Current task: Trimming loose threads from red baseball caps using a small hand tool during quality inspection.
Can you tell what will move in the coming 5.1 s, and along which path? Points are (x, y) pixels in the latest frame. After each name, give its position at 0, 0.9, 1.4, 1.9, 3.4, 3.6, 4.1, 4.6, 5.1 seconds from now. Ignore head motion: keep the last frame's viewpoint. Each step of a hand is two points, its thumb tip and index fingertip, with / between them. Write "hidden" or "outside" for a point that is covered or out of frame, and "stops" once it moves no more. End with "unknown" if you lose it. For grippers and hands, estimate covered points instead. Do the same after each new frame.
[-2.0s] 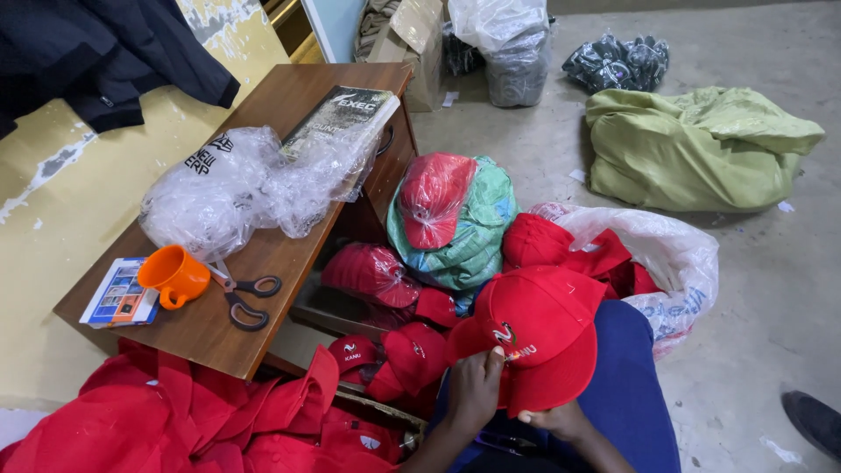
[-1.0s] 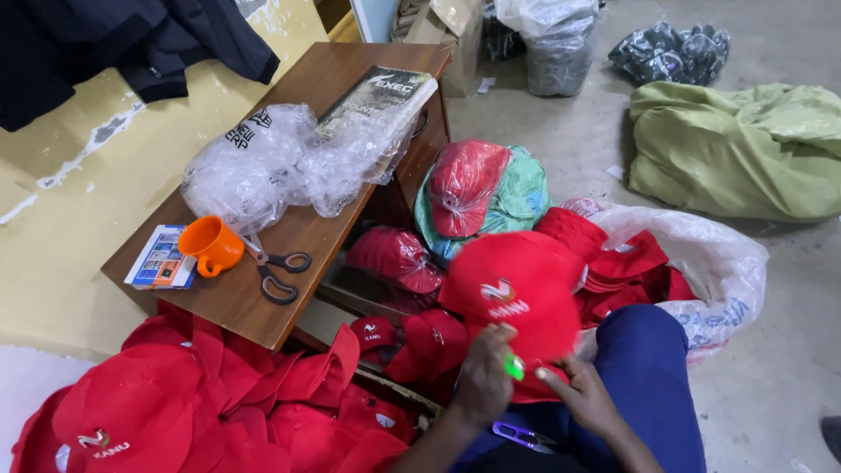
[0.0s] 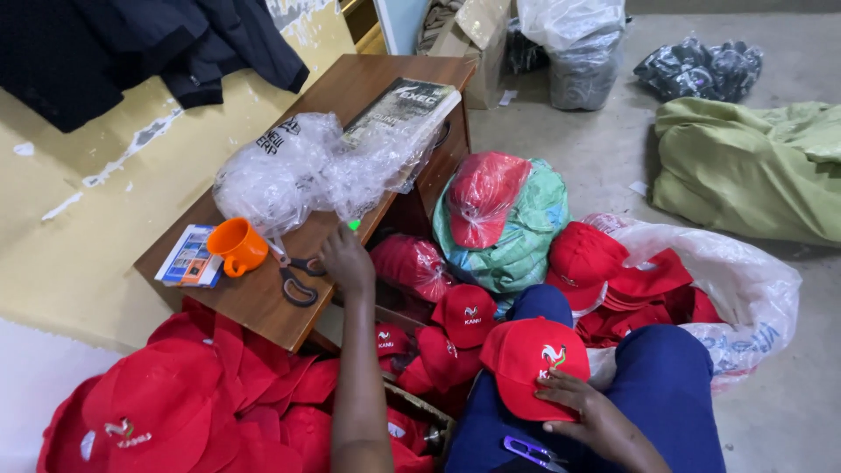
red KANU baseball cap: (535, 365) (600, 358) (650, 354) (711, 291) (623, 341) (638, 337) (638, 343) (650, 341) (667, 340)
purple thread snips: (534, 455) (517, 415) (507, 389) (528, 389) (508, 352) (507, 354) (511, 356) stops
left hand: (354, 237)/(345, 227) (532, 460)/(540, 453) (526, 413)/(531, 390) (545, 359)/(540, 341) (508, 365)/(526, 340) (509, 366)/(526, 341) (514, 368)/(528, 343) (513, 362)/(531, 346) (509, 361)/(530, 343)
right hand: (543, 432)/(532, 394) (553, 420)/(541, 387) (554, 387)/(549, 371) (598, 349)/(591, 348) (608, 388)/(578, 349) (608, 390)/(577, 346) (603, 397)/(582, 350) (607, 409)/(573, 356) (608, 408)/(573, 354)

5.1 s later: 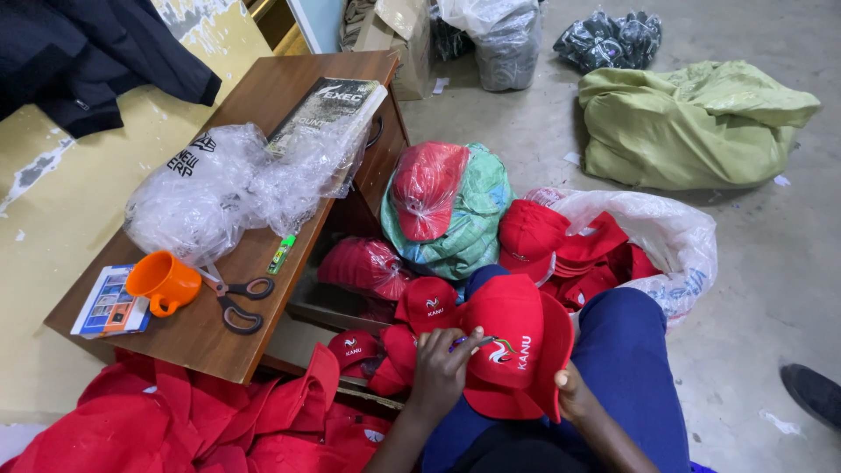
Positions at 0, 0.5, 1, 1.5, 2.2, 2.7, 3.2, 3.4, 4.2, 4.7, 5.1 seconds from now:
purple thread snips: (470, 342) (470, 340) (477, 343) (480, 349) (482, 350) (480, 354) (491, 354) stops
left hand: (464, 347)/(480, 326) (465, 347)/(482, 327) (480, 357)/(491, 336) (478, 359)/(492, 339) (477, 354)/(497, 344) (473, 358)/(495, 345) (499, 365)/(504, 338) (497, 367)/(504, 340) (496, 366)/(503, 342) (489, 367)/(497, 339) (486, 364)/(501, 343)
right hand: (559, 375)/(524, 328) (559, 372)/(524, 328) (551, 345)/(510, 328) (550, 345)/(509, 328) (547, 350)/(513, 333) (543, 353)/(510, 334) (543, 353)/(518, 331) (542, 357)/(520, 331) stops

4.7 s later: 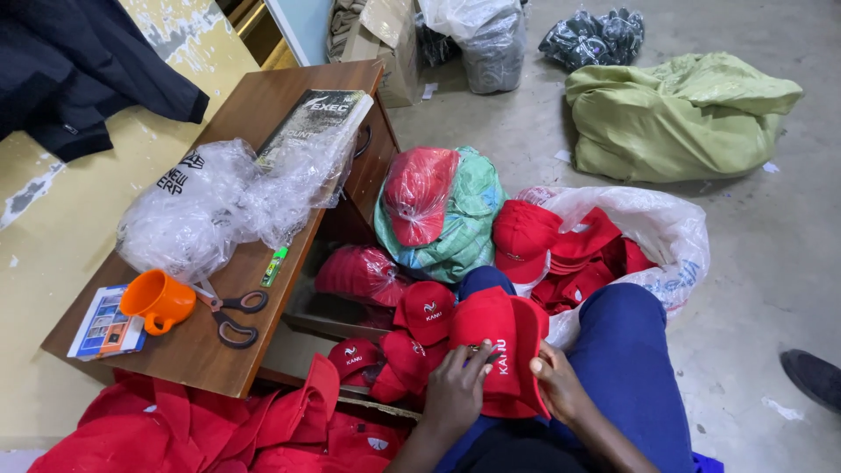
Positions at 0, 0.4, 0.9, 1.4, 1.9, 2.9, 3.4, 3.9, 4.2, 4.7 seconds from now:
purple thread snips: (482, 353) (482, 351) (484, 365) (489, 363) (492, 363) (490, 363) (489, 360) (485, 362) (488, 358) (492, 369)
left hand: (483, 369)/(490, 341) (480, 367)/(493, 344) (489, 377)/(497, 353) (492, 374)/(500, 350) (490, 375)/(500, 350) (489, 377)/(501, 350) (482, 375)/(505, 353) (490, 372)/(498, 348) (482, 374)/(500, 349) (495, 380)/(502, 356)
right hand: (531, 362)/(507, 340) (533, 362)/(506, 336) (535, 356)/(506, 326) (535, 352)/(508, 327) (537, 352)/(511, 328) (535, 352)/(510, 330) (538, 350)/(513, 330) (535, 354)/(512, 328) (536, 353)/(512, 331) (539, 336)/(503, 335)

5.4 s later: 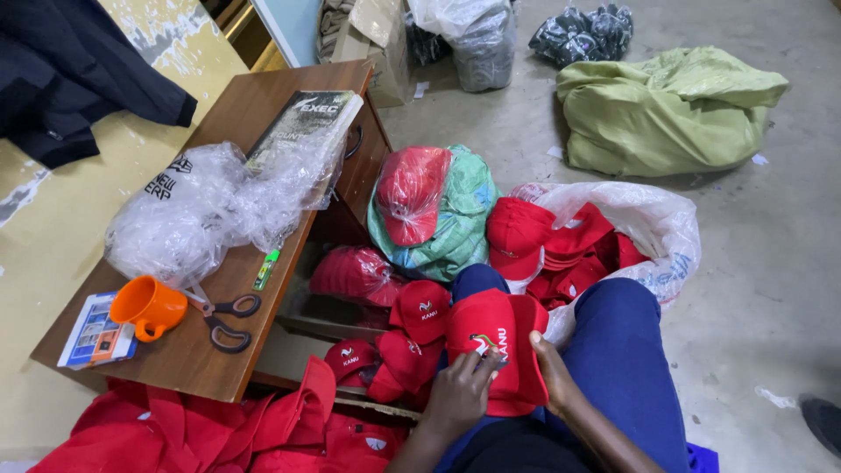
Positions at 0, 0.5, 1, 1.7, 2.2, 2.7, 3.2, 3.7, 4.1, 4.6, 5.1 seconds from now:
red KANU baseball cap: (498, 346) (497, 344) (500, 344) (499, 346) (497, 342) (502, 342) (383, 343) (365, 353) stops
red KANU baseball cap: (507, 409) (507, 409) (507, 409) (507, 409) (507, 409) (504, 365) (500, 327) (478, 344) (489, 356) (497, 327) (547, 357)
purple thread snips: (486, 359) (487, 356) (488, 356) (486, 357) (477, 429) (435, 356) hidden hidden hidden (435, 332) (470, 351)
left hand: (493, 372)/(500, 349) (484, 372)/(496, 349) (489, 373)/(499, 350) (481, 374)/(499, 349) (494, 448)/(525, 449) (440, 330)/(444, 319) (356, 347)/(359, 355) (437, 309)/(442, 298) (451, 316)/(455, 323) (439, 327)/(441, 313) (477, 344)/(478, 328)
right hand: (530, 331)/(496, 332) (531, 329)/(496, 328) (534, 328)/(496, 327) (537, 329)/(496, 330) (538, 337)/(504, 333) (564, 355)/(537, 340) (517, 394)/(514, 352) (504, 396)/(488, 378) (522, 385)/(528, 345) (547, 340)/(531, 331) unknown

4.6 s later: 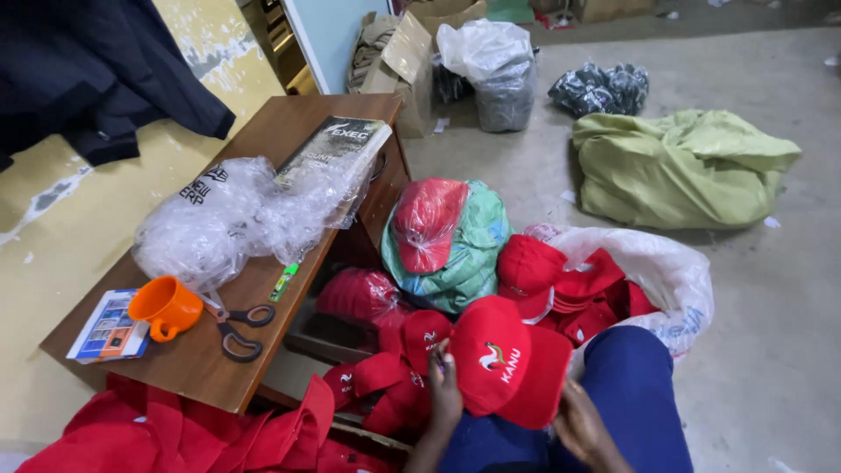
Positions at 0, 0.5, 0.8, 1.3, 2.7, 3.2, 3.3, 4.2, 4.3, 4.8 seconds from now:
red KANU baseball cap: (506, 360) (553, 396) (550, 388) (540, 372) (530, 361) stops
purple thread snips: (440, 361) (474, 384) hidden hidden hidden (493, 376) stops
left hand: (445, 357)/(447, 343) (482, 377)/(483, 362) (491, 385)/(495, 363) (518, 397)/(515, 377) (483, 373)/(487, 350) (496, 381)/(494, 353) (494, 381)/(494, 353) stops

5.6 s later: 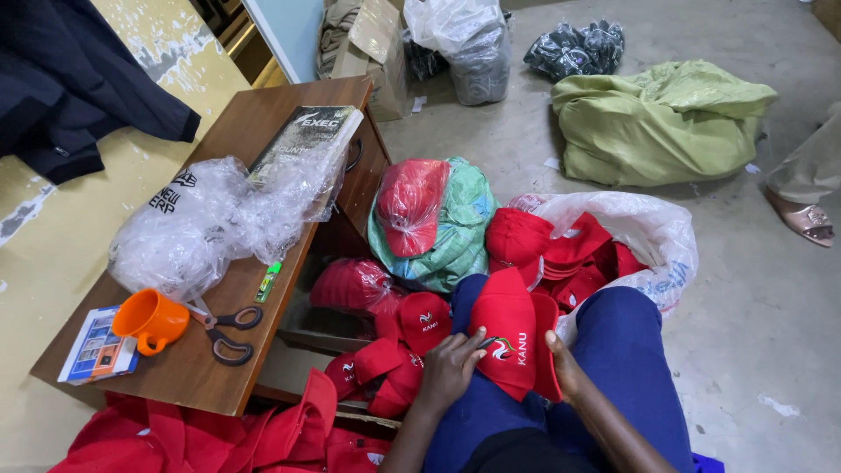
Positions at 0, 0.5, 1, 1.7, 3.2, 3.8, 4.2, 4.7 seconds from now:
purple thread snips: (484, 344) (479, 346) (481, 344) (490, 352) stops
left hand: (481, 352)/(483, 326) (483, 352)/(482, 325) (478, 350)/(483, 328) (494, 363)/(497, 344) (501, 363)/(508, 348) stops
right hand: (550, 332)/(515, 324) (553, 325)/(517, 321) (545, 344)/(509, 320) (546, 316)/(509, 317) (562, 332)/(523, 333) (544, 326)/(507, 329) (536, 342)/(518, 326) (532, 341)/(516, 327)

